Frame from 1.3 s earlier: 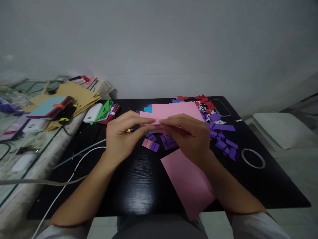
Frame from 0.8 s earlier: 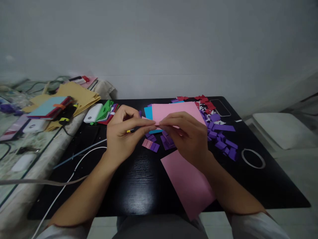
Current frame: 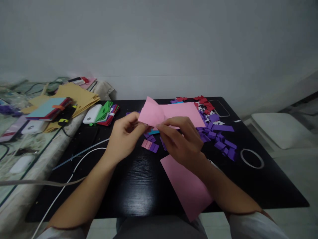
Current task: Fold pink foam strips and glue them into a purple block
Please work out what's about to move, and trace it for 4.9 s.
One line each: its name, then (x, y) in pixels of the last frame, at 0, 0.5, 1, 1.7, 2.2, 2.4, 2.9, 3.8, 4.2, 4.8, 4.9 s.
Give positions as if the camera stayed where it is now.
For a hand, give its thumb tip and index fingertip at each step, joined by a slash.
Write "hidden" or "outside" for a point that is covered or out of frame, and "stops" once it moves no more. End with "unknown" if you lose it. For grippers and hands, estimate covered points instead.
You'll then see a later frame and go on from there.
folded pink paper piece: (155, 117) (163, 123) (162, 149) (154, 181) (155, 185) (155, 185) (149, 184) (147, 151) (149, 149) stops
left hand: (149, 123)/(149, 126) (153, 122)/(152, 115) (153, 127)/(157, 118) (157, 134)/(157, 135) (160, 133)/(160, 137) (148, 134)/(148, 139) (141, 134)/(142, 143) (137, 130)/(140, 138) (147, 141)/(146, 142) (150, 144)/(150, 143) (151, 144)/(152, 144)
right hand: (164, 131)/(154, 129) (171, 120)/(182, 101) (160, 133)/(158, 126) (155, 176)/(147, 164) (156, 176)/(153, 171) (156, 172)/(148, 163) (152, 168)/(151, 166) (150, 150)/(154, 148) (153, 147)/(155, 144) stops

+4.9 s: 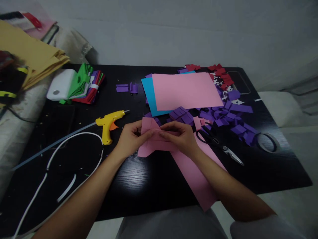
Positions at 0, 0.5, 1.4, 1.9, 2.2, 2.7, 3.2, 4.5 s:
folded pink paper piece: (155, 138) (155, 140) (155, 143) (155, 144) (154, 145) (152, 144) (166, 140) (174, 148)
left hand: (157, 132)/(156, 129) (158, 132)/(157, 129) (156, 128)/(153, 133) (157, 135)/(156, 130) (159, 138)/(155, 134) (160, 141)/(157, 128) (144, 134)/(157, 123) (165, 142)/(164, 146)
right hand: (157, 133)/(159, 129) (158, 132)/(160, 131) (157, 134)/(159, 136) (159, 132)/(160, 130) (156, 135)/(160, 133) (154, 144)/(157, 142) (165, 136)/(164, 135) (171, 136)/(170, 144)

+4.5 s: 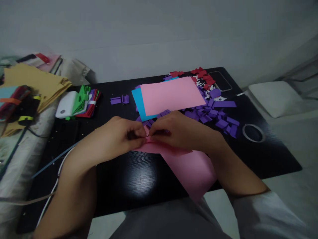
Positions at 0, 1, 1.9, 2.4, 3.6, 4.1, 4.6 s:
folded pink paper piece: (157, 145) (159, 149) (160, 157) (159, 158) (157, 157) (154, 157) (155, 157)
left hand: (146, 141)/(146, 145) (150, 146)/(149, 150) (153, 149)/(152, 156) (150, 150)/(146, 156) (148, 150)/(145, 156) (144, 149)/(146, 156) (143, 148)/(145, 154)
right hand: (152, 136)/(152, 143) (158, 144)/(156, 146) (155, 151)/(162, 154) (157, 149)/(165, 153) (160, 145)/(167, 152) (158, 143)/(163, 151) (157, 143)/(161, 150)

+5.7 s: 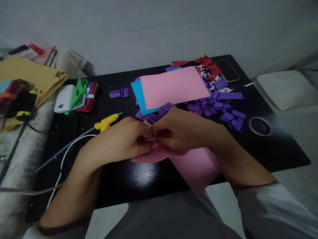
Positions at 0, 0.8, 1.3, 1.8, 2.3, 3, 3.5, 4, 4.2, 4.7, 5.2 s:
folded pink paper piece: (157, 150) (156, 155) (158, 151) (161, 125) (157, 121) (157, 110) (155, 112) (155, 107) (154, 108) (147, 103) (157, 93)
left hand: (149, 142)/(152, 148) (142, 149)/(147, 153) unknown
right hand: (161, 136)/(166, 143) (158, 141)/(162, 149) (160, 135)/(161, 143) (157, 119)/(158, 122) (152, 119)/(158, 121) (155, 110)/(161, 111) (154, 114)/(158, 115) (149, 107)/(154, 109) (153, 109)/(151, 106) (158, 92)/(160, 76) (155, 106)/(154, 88)

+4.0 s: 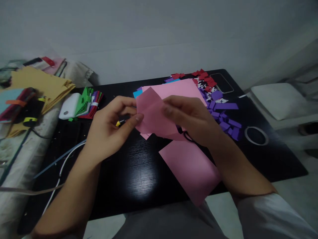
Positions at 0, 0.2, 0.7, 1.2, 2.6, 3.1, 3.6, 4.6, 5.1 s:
folded pink paper piece: (156, 117) (155, 118) (149, 114) (158, 106) (161, 112) (160, 110) (145, 109) (145, 103) (145, 102)
left hand: (143, 118)/(142, 109) (143, 118)/(144, 111) (137, 115)/(144, 115) (135, 108)/(140, 102) (145, 117)/(145, 120) (142, 114)/(140, 110) (139, 109)/(128, 102) (149, 119)/(146, 109) (151, 118)/(147, 109)
right hand: (151, 118)/(155, 119) (154, 119)/(153, 117) (159, 105)/(161, 90) (156, 116)/(155, 101) (152, 120)/(158, 115) (150, 120)/(157, 115) (154, 113)/(158, 103) (158, 104)/(155, 102) (155, 112)/(158, 103)

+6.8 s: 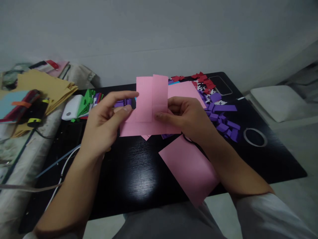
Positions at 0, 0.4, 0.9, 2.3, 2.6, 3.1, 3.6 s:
folded pink paper piece: (151, 110) (149, 110) (147, 112) (146, 117) (142, 113) stops
left hand: (136, 106)/(137, 96) (143, 113)/(138, 117) (150, 117)/(149, 110) (144, 120)/(143, 115) (144, 116)/(140, 111) (145, 115)/(143, 111) (146, 117)/(143, 116)
right hand: (152, 117)/(154, 109) (151, 118)/(154, 110) (148, 120)/(152, 114) (153, 115)/(155, 116) (151, 116)/(155, 114) (151, 114)/(154, 117) (152, 117)/(155, 119)

